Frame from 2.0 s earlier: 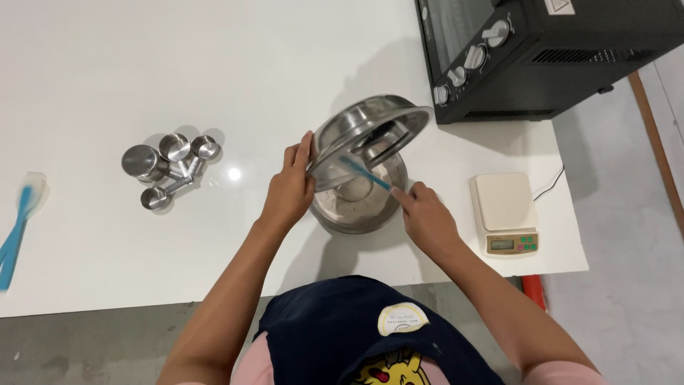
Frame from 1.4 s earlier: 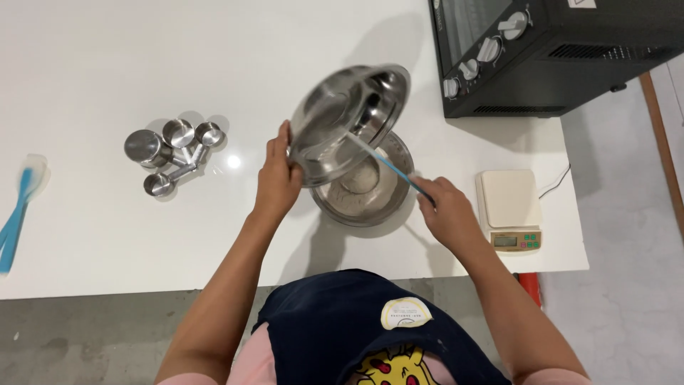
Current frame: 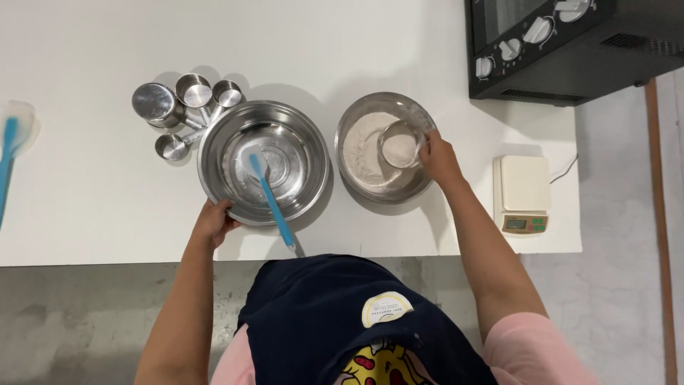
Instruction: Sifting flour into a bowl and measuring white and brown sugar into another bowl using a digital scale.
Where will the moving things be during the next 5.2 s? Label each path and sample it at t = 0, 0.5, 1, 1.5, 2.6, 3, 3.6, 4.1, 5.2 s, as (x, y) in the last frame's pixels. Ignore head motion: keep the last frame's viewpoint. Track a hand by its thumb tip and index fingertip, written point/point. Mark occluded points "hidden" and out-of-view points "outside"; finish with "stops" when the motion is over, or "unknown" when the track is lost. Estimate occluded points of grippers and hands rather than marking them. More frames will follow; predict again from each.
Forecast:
empty steel mixing bowl: (264, 161) (268, 146) stops
small round metal sieve: (401, 145) (406, 142) (399, 142) (389, 151) stops
left hand: (231, 202)/(234, 194) (209, 183)/(219, 186) (247, 216)/(191, 190) (239, 224)/(190, 197) (234, 230)/(195, 211) (233, 232)/(195, 210) (233, 233)/(196, 209) (233, 233)/(199, 212) (231, 232)/(195, 207)
right hand: (421, 148)/(424, 139) (425, 153)/(432, 136) (422, 149)/(427, 131) (412, 154)/(416, 135) (407, 154)/(409, 131) (407, 154)/(407, 132) (404, 160)/(402, 139) (407, 157)/(407, 137) (408, 153)/(409, 136)

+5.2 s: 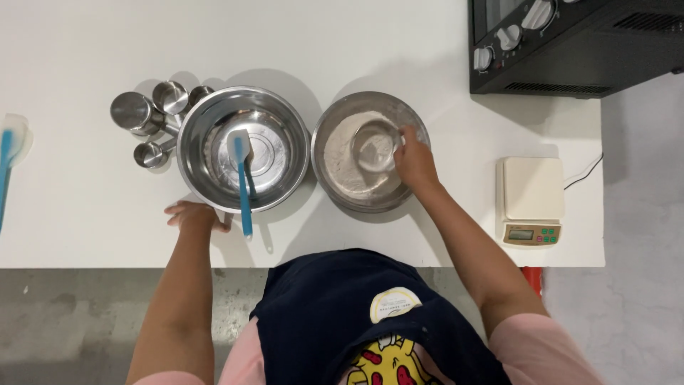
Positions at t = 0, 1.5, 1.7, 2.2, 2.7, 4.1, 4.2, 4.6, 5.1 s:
small round metal sieve: (376, 147) (376, 158) (376, 161) (381, 160) (397, 154) (391, 149) (391, 146) (398, 151) (388, 162)
left hand: (226, 232)/(190, 208) (227, 234)/(190, 208) (227, 235)/(194, 211) (228, 234)/(194, 209) (228, 234)/(192, 208) (227, 232)/(190, 208) (227, 232)/(190, 209) (222, 231)/(183, 205) (356, 160)/(342, 142)
right hand: (399, 151)/(400, 133) (401, 155)/(403, 141) (403, 154)/(405, 138) (408, 155)/(412, 140) (423, 158)/(427, 144) (415, 154)/(420, 142) (413, 155)/(419, 144) (422, 160)/(428, 145) (401, 139)/(396, 131)

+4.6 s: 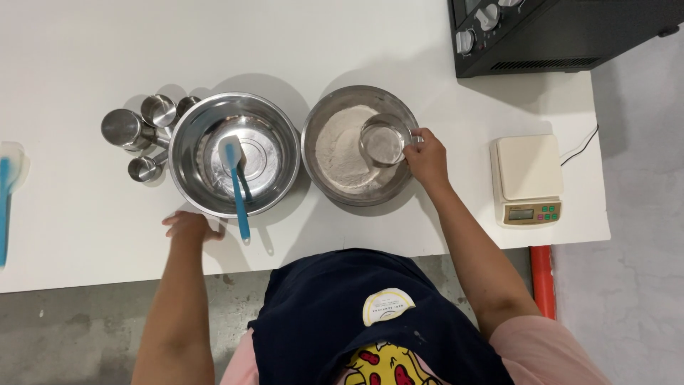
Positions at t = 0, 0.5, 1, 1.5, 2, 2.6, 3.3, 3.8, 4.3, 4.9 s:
small round metal sieve: (384, 140) (372, 151) (366, 135) (356, 129) (373, 138) (369, 140) (360, 138) (368, 139) (367, 149) (361, 147)
left hand: (223, 237)/(183, 215) (341, 152)/(327, 137) (340, 138)/(338, 136) (333, 140)/(332, 138) (348, 143)/(348, 138) (342, 148)/(340, 143) (342, 152)/(339, 150) (345, 143)/(342, 150) (348, 160)/(342, 141) (343, 162)/(328, 144)
right hand: (409, 147)/(414, 131) (382, 127)/(376, 119) (430, 78)/(407, 53) (481, 72)/(452, 48) (436, 76)/(405, 60) (437, 81)/(411, 65) (419, 84)/(399, 66) (383, 125)/(367, 105) (414, 92)/(402, 63) (424, 104)/(420, 74)

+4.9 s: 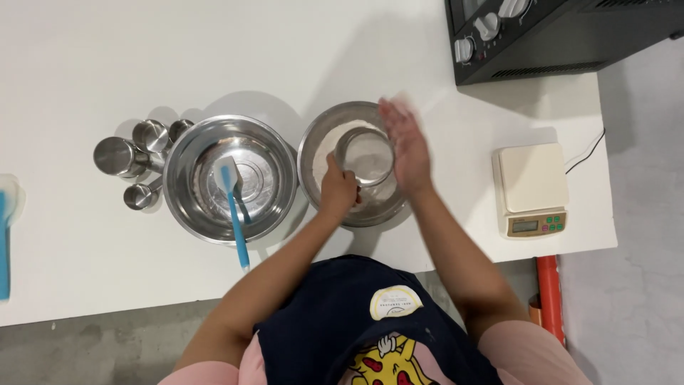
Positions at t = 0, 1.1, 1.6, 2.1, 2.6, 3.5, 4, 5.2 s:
empty steel mixing bowl: (230, 180) (230, 180) (213, 190) (228, 168) (330, 176) (482, 187) stops
steel bowl of flour: (358, 164) (358, 164) (344, 173) (339, 177) (313, 195) (262, 220) (284, 173) (332, 214)
blue silicone spatula: (233, 214) (233, 214) (215, 224) (220, 203) hidden hidden hidden hidden
small round metal sieve: (364, 156) (451, 182) stops
left hand: (346, 173)/(331, 154) (175, 221)/(145, 216) (229, 213)/(221, 209) (245, 198)/(231, 190) (259, 212)/(274, 216) (188, 322)/(206, 313) (168, 302)/(181, 300) (94, 293)/(63, 295)
right hand: (429, 117)/(424, 86) (457, 191)/(470, 187) (363, 203)/(362, 193) (393, 215)/(383, 210) (390, 220)/(385, 211) (310, 229)/(307, 230) (334, 183)/(334, 188) (272, 250)/(263, 240)

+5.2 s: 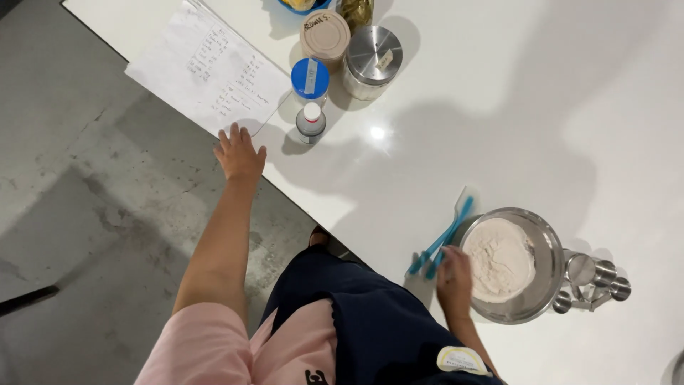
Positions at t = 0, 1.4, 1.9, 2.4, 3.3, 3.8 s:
glass jar of white sugar: (369, 71) (366, 76) (375, 111) (392, 225) (411, 196) (427, 198)
round metal jar lid: (374, 55) (386, 66) (439, 138) (525, 309) (587, 248) outside
left hand: (262, 150)/(242, 129) (383, 91)/(382, 38) (390, 149)/(423, 95) (405, 262)/(460, 243) (428, 133)/(422, 136) (403, 158)/(387, 164)
right hand: (443, 263)/(444, 248) (412, 248)/(419, 232) (406, 248)/(415, 235) (395, 259)/(438, 223) (424, 236)/(453, 215) (444, 219)/(446, 215)

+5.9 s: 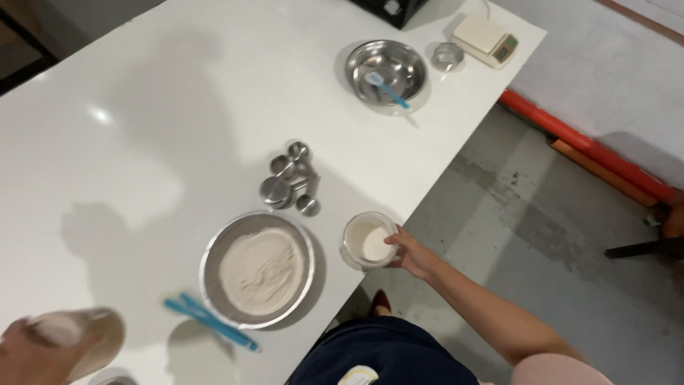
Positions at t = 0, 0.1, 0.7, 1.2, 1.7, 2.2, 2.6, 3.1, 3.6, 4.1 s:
empty steel mixing bowl: (385, 72) (385, 72) (385, 72) (385, 72) (289, 149) (248, 187) (235, 169) (303, 171) (287, 200) (264, 206)
blue silicone spatula: (389, 92) (389, 92) (389, 92) (389, 92) (293, 175) (262, 206) (260, 188) (318, 202) (318, 203) (298, 156)
glass jar of white sugar: (370, 240) (361, 231) (358, 210) (330, 207) (338, 194) stops
beige-lidded jar of brown sugar: hidden (121, 302) (281, 217) (256, 193) (278, 176) stops
right hand: (385, 235)/(382, 218) (374, 233)/(374, 216) (364, 214)/(372, 198) (363, 226)/(363, 207) (373, 210)/(367, 199) (443, 136)/(439, 115) (442, 153)/(433, 126) (400, 171)/(396, 173) (350, 209)/(364, 218) (343, 203)/(339, 206)

